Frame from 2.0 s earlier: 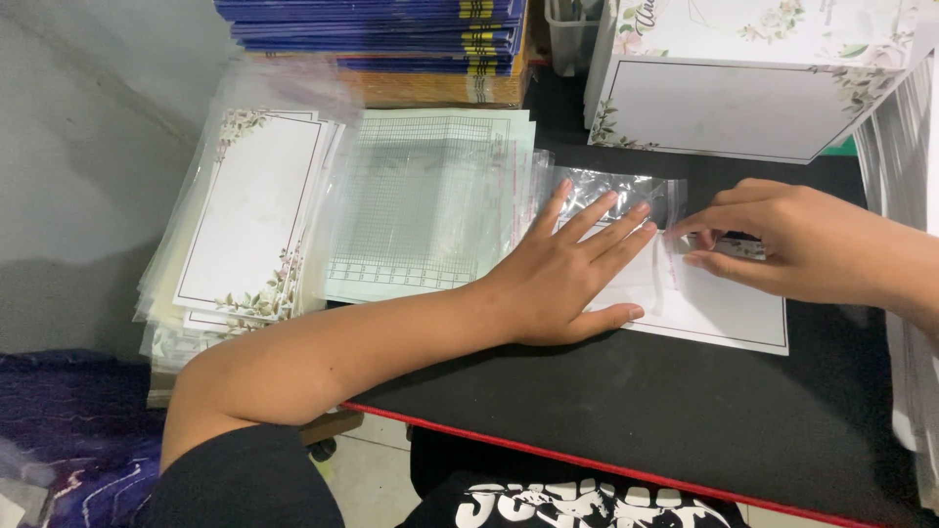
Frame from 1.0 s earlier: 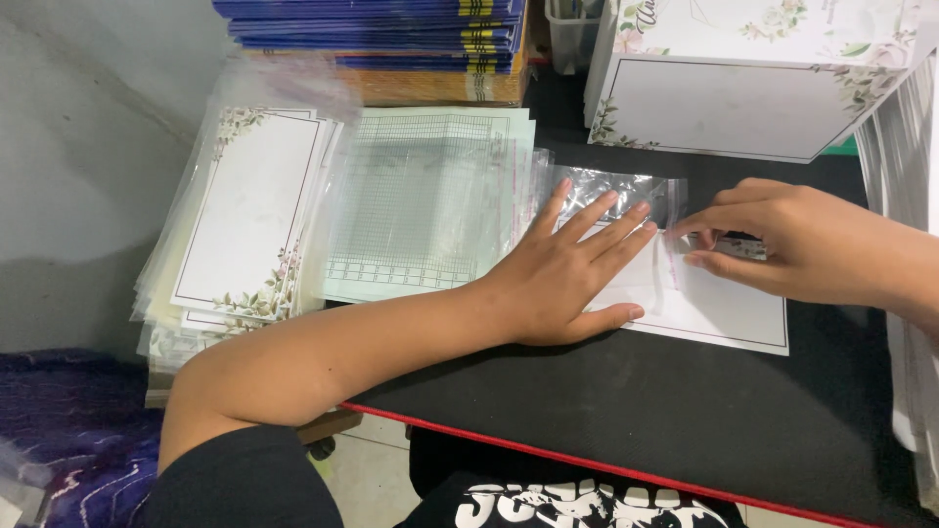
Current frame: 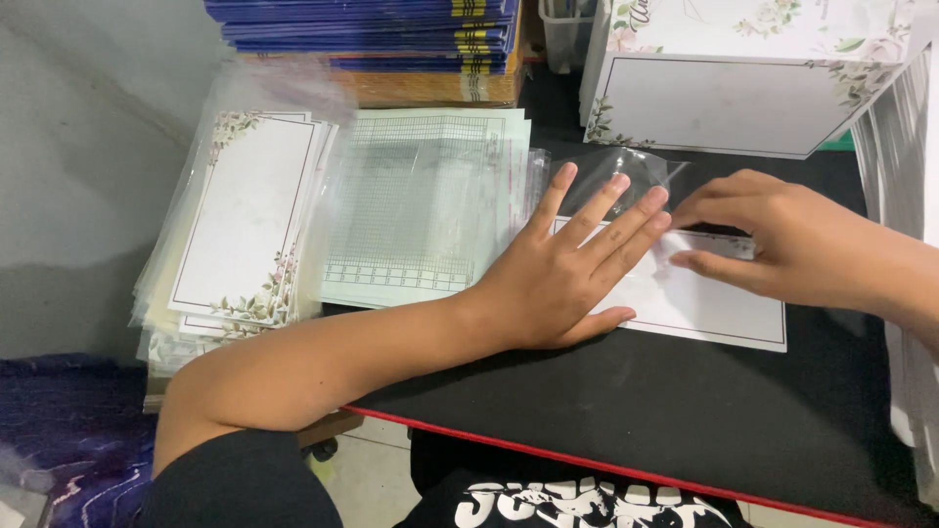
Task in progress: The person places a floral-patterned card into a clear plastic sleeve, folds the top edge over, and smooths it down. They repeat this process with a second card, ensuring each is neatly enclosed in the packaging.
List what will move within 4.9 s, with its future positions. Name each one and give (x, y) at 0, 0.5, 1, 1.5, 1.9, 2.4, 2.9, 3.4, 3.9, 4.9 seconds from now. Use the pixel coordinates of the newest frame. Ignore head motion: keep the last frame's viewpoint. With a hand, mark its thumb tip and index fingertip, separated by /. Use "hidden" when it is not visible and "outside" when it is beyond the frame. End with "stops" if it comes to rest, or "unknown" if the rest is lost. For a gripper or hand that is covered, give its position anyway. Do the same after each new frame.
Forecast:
clear plastic sleeve: (560, 229) (568, 216) (580, 208) (582, 223) (565, 230) (609, 253) (651, 326) (641, 327) (628, 319) (629, 327)
left hand: (640, 314)/(666, 219) (630, 304)/(665, 215) (621, 265)/(670, 219) (628, 254)/(687, 228) (653, 253)/(688, 178) (526, 274)/(551, 274) (539, 334)/(539, 352) (573, 334)/(593, 335) (602, 380)/(578, 378) (572, 356)/(594, 257)
right hand: (683, 271)/(672, 227) (679, 303)/(704, 238) (705, 235)/(709, 170) (721, 221)/(687, 210) (680, 255)/(698, 238) (745, 304)/(757, 283) (660, 435)/(677, 295) (677, 394)/(704, 287) (638, 381)/(647, 282) (655, 367)/(706, 257)

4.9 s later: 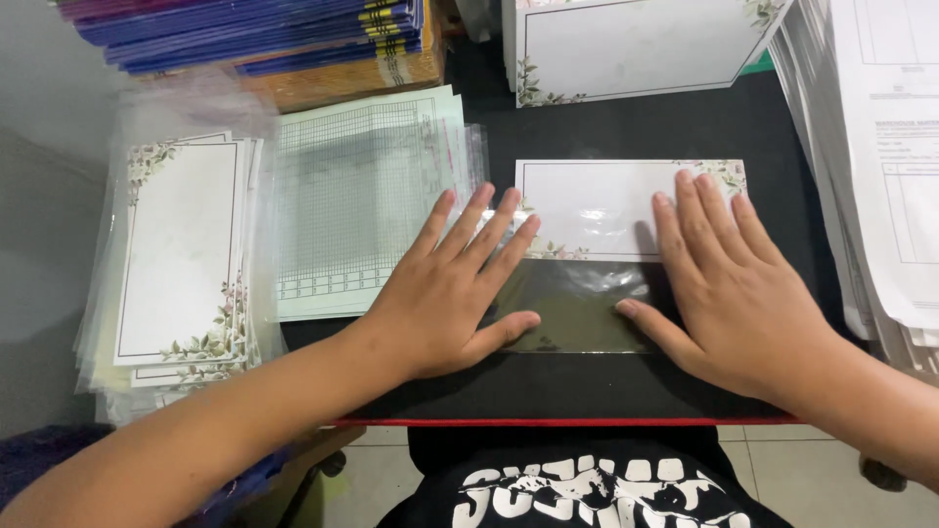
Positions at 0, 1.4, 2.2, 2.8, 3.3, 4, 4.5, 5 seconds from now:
clear plastic sleeve: (590, 283) (596, 284) (602, 287) (602, 291) (596, 296) (580, 303) (586, 308) (579, 314)
left hand: (541, 323)/(543, 221) (540, 337)/(538, 223) (545, 336)/(553, 230) (523, 351)/(542, 257) (557, 356)/(580, 259) (546, 371)/(567, 273) (506, 370)/(534, 288) (550, 370)/(576, 275)
right hand: (622, 317)/(650, 199) (665, 300)/(694, 200) (664, 315)/(707, 197) (672, 323)/(695, 214) (604, 346)/(606, 233) (600, 352)/(598, 237) (653, 346)/(637, 239) (610, 348)/(588, 249)

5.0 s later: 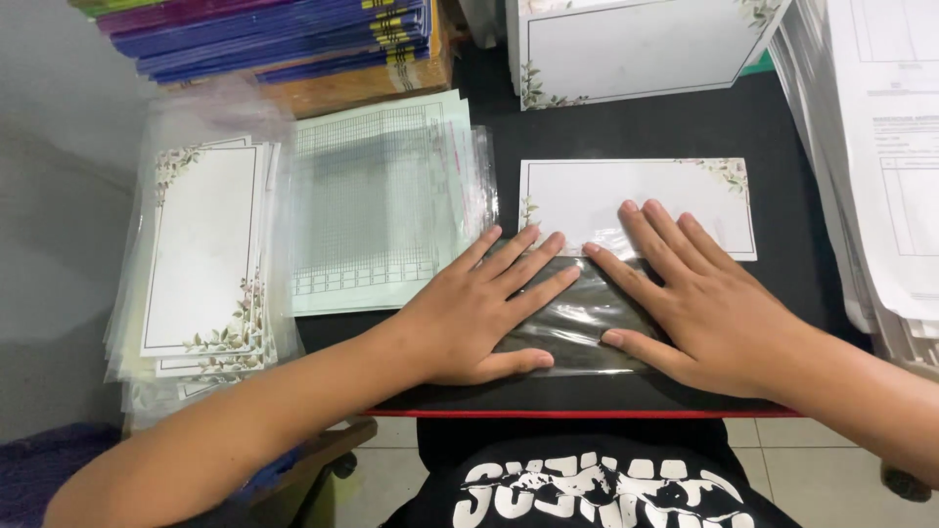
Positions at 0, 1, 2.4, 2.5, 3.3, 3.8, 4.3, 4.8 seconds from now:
white floral-patterned card: (637, 210) (637, 210) (633, 175) (635, 154) (666, 74) (660, 78) (678, 108) (737, 128)
clear plastic sleeve: (581, 308) (592, 312) (568, 274) (522, 248) (522, 217) (518, 222) (515, 206) (488, 183)
left hand: (553, 362)/(578, 270) (538, 308)/(546, 228) (518, 252)/(535, 234) (494, 224)/(512, 200) (539, 201)/(585, 188) (580, 241)/(596, 199) (565, 235)/(574, 188) (548, 217)/(545, 142)
right hand: (611, 341)/(588, 244) (673, 269)/(654, 161) (631, 156)/(637, 136) (639, 131)/(634, 101) (723, 14)/(705, 16) (717, 19)/(704, 30) (696, 50)/(683, 36) (731, 62)/(706, 79)

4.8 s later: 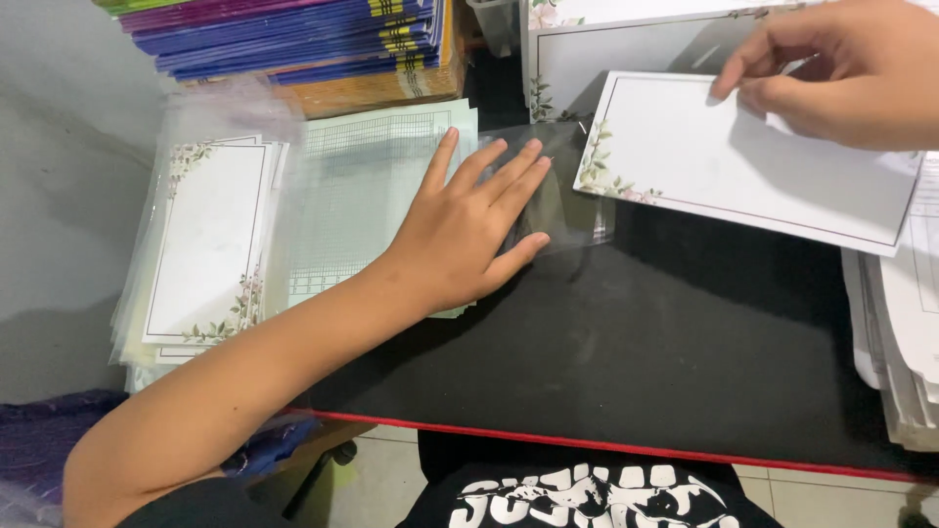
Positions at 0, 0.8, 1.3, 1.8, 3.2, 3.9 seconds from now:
white floral-patterned card: (748, 158) (663, 208) (673, 233) (668, 214) (546, 179) (531, 201)
clear plastic sleeve: (484, 198) (480, 206) (480, 212) (510, 200) (535, 197) (561, 225)
left hand: (544, 237)/(545, 160) (552, 273)/(555, 181) (555, 279)/(561, 189) (548, 233)/(590, 176) (567, 207)/(621, 167) (627, 243)/(680, 205)
right hand: (747, 89)/(720, 104) (660, 155)/(624, 150) (657, 170)/(619, 171) (653, 149)/(612, 131) (676, 145)/(652, 143) (649, 211)/(641, 166)

